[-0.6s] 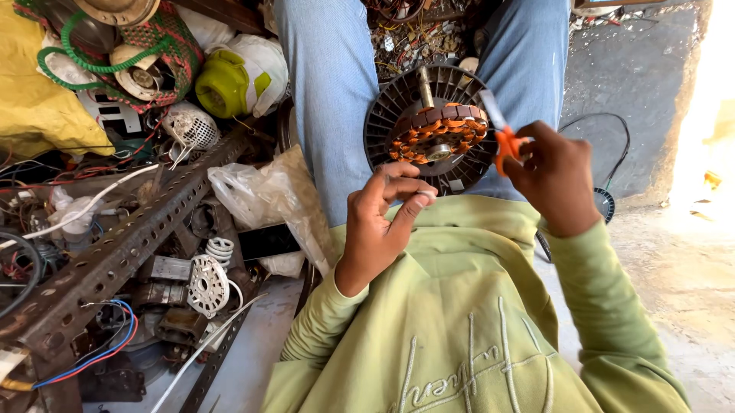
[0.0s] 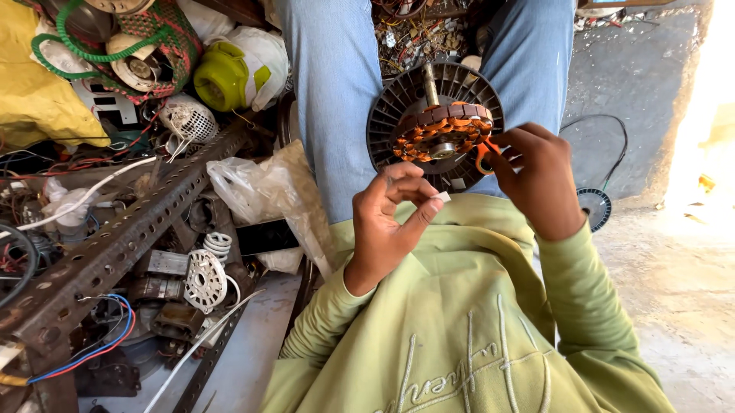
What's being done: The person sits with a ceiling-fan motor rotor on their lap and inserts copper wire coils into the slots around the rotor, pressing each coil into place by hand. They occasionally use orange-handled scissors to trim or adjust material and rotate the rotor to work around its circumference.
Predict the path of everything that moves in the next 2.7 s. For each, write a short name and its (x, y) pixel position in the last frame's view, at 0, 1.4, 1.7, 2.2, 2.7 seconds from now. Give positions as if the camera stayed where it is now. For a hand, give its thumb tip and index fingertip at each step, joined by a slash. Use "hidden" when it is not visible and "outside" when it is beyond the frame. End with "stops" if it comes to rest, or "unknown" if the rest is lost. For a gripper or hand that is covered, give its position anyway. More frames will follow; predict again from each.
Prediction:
small white insulation paper piece: (442, 196) (455, 210) (451, 204) (453, 210) hidden
left hand: (439, 201)/(420, 170) (446, 209)/(435, 202) (454, 205)/(446, 194) (447, 203)/(442, 204) (450, 205)/(446, 204)
right hand: (489, 161)/(491, 145) (452, 217)/(458, 209) (471, 201)/(464, 200) (460, 207)/(460, 199) (460, 205)/(460, 202)

